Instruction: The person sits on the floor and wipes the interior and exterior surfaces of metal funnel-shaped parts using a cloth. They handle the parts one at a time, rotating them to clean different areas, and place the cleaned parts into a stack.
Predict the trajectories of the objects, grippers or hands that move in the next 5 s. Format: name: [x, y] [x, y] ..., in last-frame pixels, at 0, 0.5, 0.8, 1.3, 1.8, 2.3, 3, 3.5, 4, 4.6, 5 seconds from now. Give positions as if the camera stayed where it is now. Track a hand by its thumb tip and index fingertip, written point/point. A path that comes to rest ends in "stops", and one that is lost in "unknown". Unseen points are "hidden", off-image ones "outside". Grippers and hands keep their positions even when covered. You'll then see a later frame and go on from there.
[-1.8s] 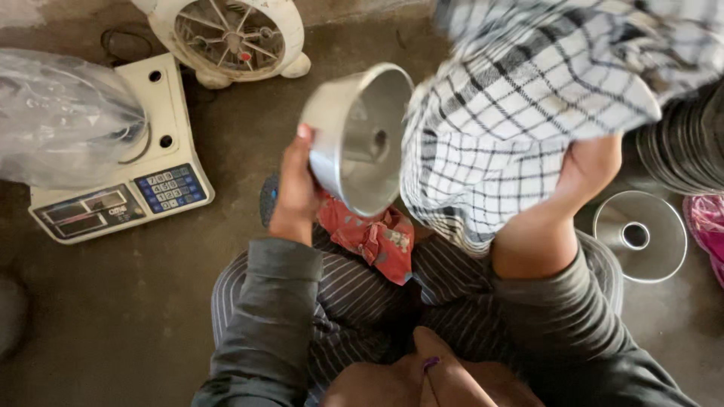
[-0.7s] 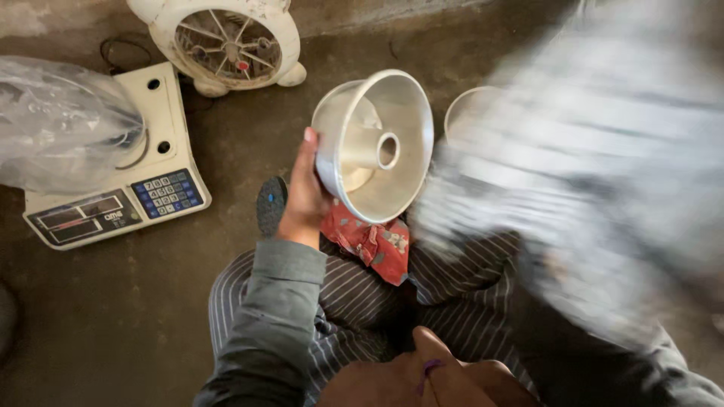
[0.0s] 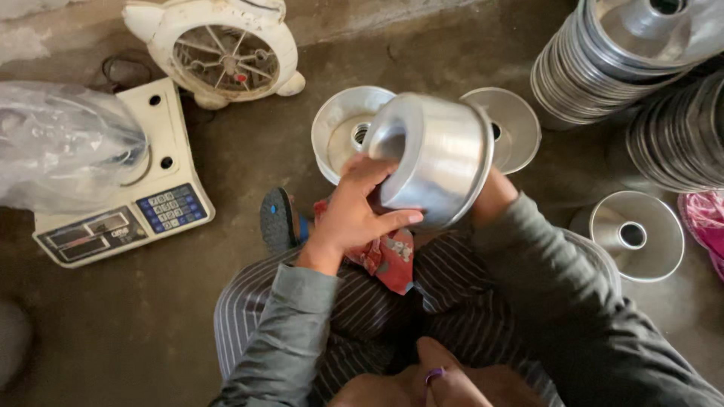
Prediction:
aluminium tube cake pan: [428, 162] [396, 163] [379, 174] [398, 174] [401, 163] [397, 168] [368, 185] [332, 151] [339, 151] [505, 106] [493, 130]
white checked cloth: [398, 141] [423, 128] [436, 121] [441, 109] [446, 98] [438, 113] [427, 137] [447, 79] [355, 180] [505, 112] [493, 125]
left hand: [402, 217]/[392, 177] [375, 223]/[372, 182] [373, 189]/[366, 158] [386, 216]/[369, 171] [368, 205]/[370, 176] [369, 204]/[372, 176] [351, 199]/[357, 178] [248, 174]/[295, 139] [264, 168]/[300, 141] [311, 148]/[312, 138] [325, 155]/[303, 146]
right hand: [387, 142]/[385, 104] [360, 154]/[356, 120] [351, 191]/[342, 156] [358, 162]/[354, 132] [372, 163]/[363, 149] [352, 193]/[349, 168] [360, 200]/[354, 172] [427, 138]/[410, 122] [356, 253]/[340, 209] [482, 142]/[475, 128] [484, 108]/[500, 120]

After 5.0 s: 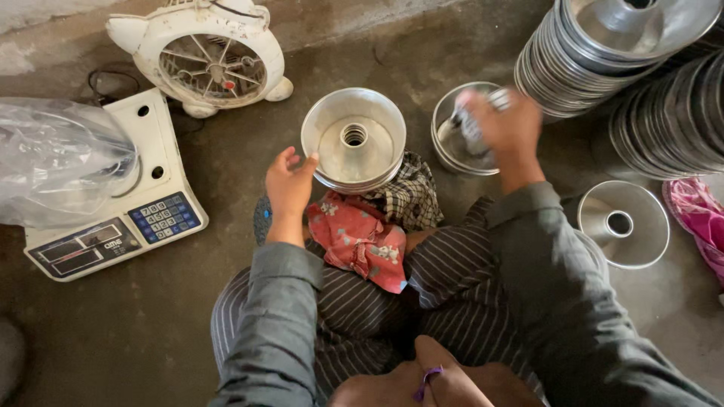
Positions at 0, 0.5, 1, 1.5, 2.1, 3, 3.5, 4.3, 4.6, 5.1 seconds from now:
white checked cloth: [477, 122] [404, 182] [380, 181] [371, 186] [403, 190] [401, 179] [403, 170] [402, 163] [404, 163] [409, 169]
aluminium tube cake pan: [353, 136] [349, 144] [344, 136] [339, 134] [336, 140] [344, 124] [346, 112] [347, 127] stops
left hand: [314, 159]/[293, 150] [310, 165]/[297, 158] [305, 163]/[292, 159] [304, 161]/[289, 157] [301, 164]/[289, 160] [307, 153]/[291, 141] [309, 145]/[292, 135] [315, 155]/[282, 123] [315, 157]/[285, 125] [320, 162]/[289, 126]
right hand: [467, 106]/[483, 117] [409, 143]/[413, 134] [389, 149]/[405, 133] [382, 160]/[393, 129] [384, 153]/[398, 140] [394, 142]/[401, 128] [396, 130]/[405, 116] [405, 137]/[411, 125] [405, 140]/[412, 127] [410, 141]/[414, 127]

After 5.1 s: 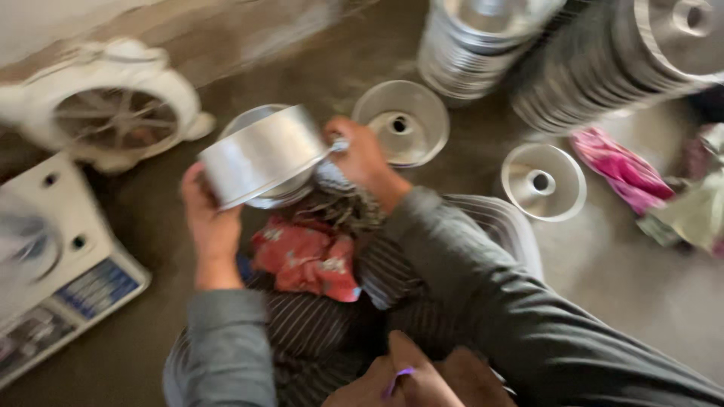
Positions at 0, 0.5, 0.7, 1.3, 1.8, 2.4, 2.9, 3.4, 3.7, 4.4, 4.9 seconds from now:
white checked cloth: [336, 179] [346, 175] [351, 179] [357, 184] [354, 186] [356, 188] [356, 189] [353, 183] [348, 165] [321, 98] [320, 130]
aluminium tube cake pan: [265, 157] [268, 158] [270, 157] [279, 159] [276, 157] [276, 159] [273, 157] [272, 152] [279, 148] [253, 172] [283, 201]
left hand: [246, 192]/[204, 164] [253, 195]/[213, 170] [259, 198]/[220, 170] [273, 189]/[241, 166] [271, 190]/[238, 167] [273, 191]/[233, 168] [269, 194]/[232, 169] [267, 195]/[230, 170] [224, 200]/[222, 165] [194, 189]/[224, 172] [274, 212]/[261, 187]
right hand: [330, 152]/[330, 139] [339, 153]/[340, 135] [341, 153]/[342, 136] [344, 154]/[343, 139] [344, 157]/[339, 139] [344, 157]/[342, 140] [345, 156]/[340, 134] [342, 151]/[344, 130] [341, 138]/[344, 124] [365, 98]/[341, 73] [266, 208]/[252, 181]

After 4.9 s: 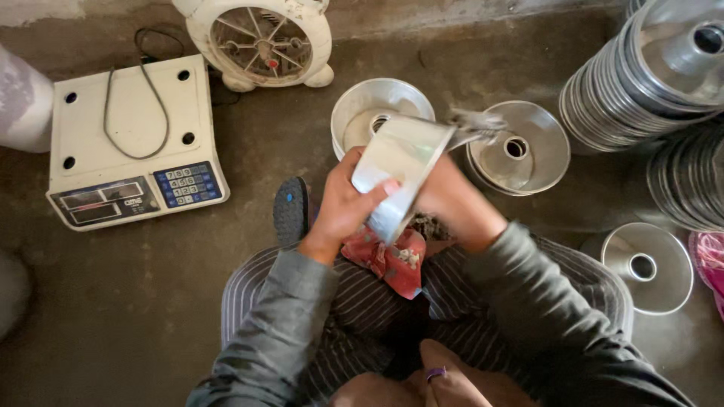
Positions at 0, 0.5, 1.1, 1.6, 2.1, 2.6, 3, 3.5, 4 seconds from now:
white checked cloth: [469, 124] [493, 129] [456, 115] [463, 145] [487, 169] [492, 159] [489, 164] [495, 176] [486, 146]
aluminium tube cake pan: [402, 177] [430, 183] [412, 171] [396, 173] [404, 186] [417, 191] [414, 191] [437, 192] [428, 185]
left hand: [394, 186]/[387, 156] [412, 230]/[411, 187] [375, 176]/[399, 166] [367, 152]/[402, 160] [382, 180]/[403, 179] [393, 196]/[403, 187] [392, 194]/[405, 186] [385, 204]/[410, 191] [383, 186]/[404, 183]
right hand: [381, 178]/[378, 147] [388, 181]/[384, 153] [400, 174]/[399, 151] [386, 200]/[386, 179] [383, 199]/[387, 184] [399, 191]/[398, 174] [389, 200]/[385, 188] [410, 182]/[407, 161] [416, 181]/[415, 168]

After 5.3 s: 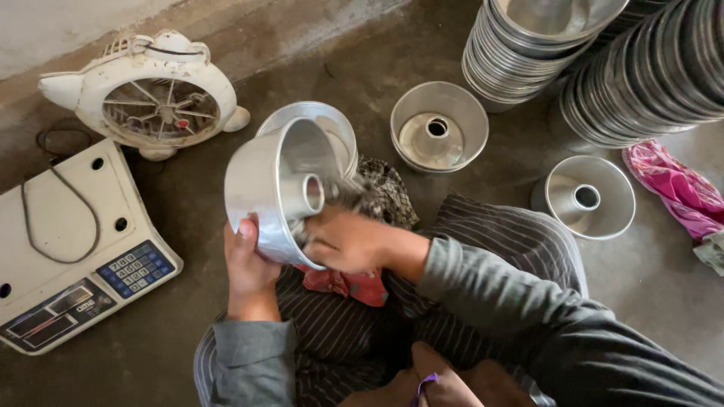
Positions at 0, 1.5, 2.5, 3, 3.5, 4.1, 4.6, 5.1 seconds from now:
white checked cloth: [345, 203] [355, 129] [355, 197] [479, 159] [526, 133] [420, 207] [375, 200] [368, 205]
aluminium tube cake pan: [283, 194] [350, 214] [274, 165] [455, 81] [438, 121] stops
aluminium tube cake pan: [308, 136] [308, 136] [308, 136] [308, 136] [298, 172] [300, 173] [302, 176] [297, 171]
left hand: [238, 227]/[260, 187] [331, 233]/[341, 224] [328, 220]/[322, 211] [289, 169]/[248, 154] [264, 197]/[249, 185] [261, 198]/[251, 195] stops
right hand: [308, 243]/[300, 229] [342, 145]/[346, 132] [354, 160]/[347, 150] [498, 107]/[499, 104] [518, 111]/[552, 101] [385, 178]/[391, 168] [353, 165]/[364, 152] [348, 168]/[354, 148]

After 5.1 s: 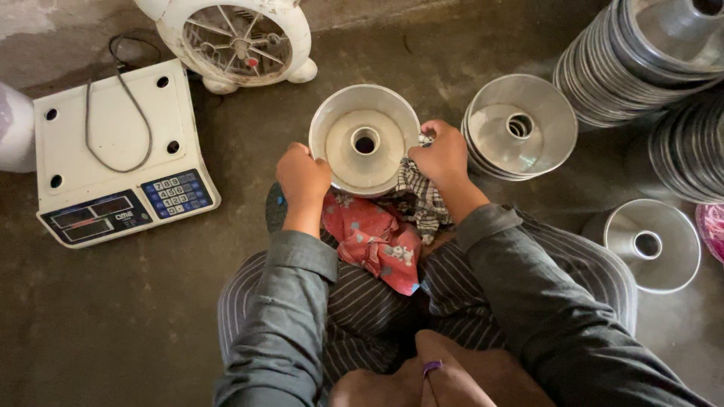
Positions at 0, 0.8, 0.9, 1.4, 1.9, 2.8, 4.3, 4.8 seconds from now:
white checked cloth: [421, 192] [422, 193] [420, 195] [429, 190] [427, 196] [408, 206] [413, 211] [411, 199]
aluminium tube cake pan: [364, 139] [362, 140] [361, 138] [365, 172] [375, 157] [368, 131] [353, 159] [351, 140]
left hand: [317, 159]/[307, 154] [315, 150]/[306, 131] [314, 151]/[308, 132] [322, 146]/[320, 130] [325, 172]/[312, 153] [330, 160]/[314, 153] [305, 152]/[295, 151] [303, 132]/[291, 129]
right hand: [412, 150]/[423, 130] [416, 145]/[427, 136] [415, 147]/[426, 136] [408, 143]/[418, 131] [426, 146]/[432, 140] [401, 165]/[410, 157] [400, 173]/[413, 151] [406, 153]/[418, 138]

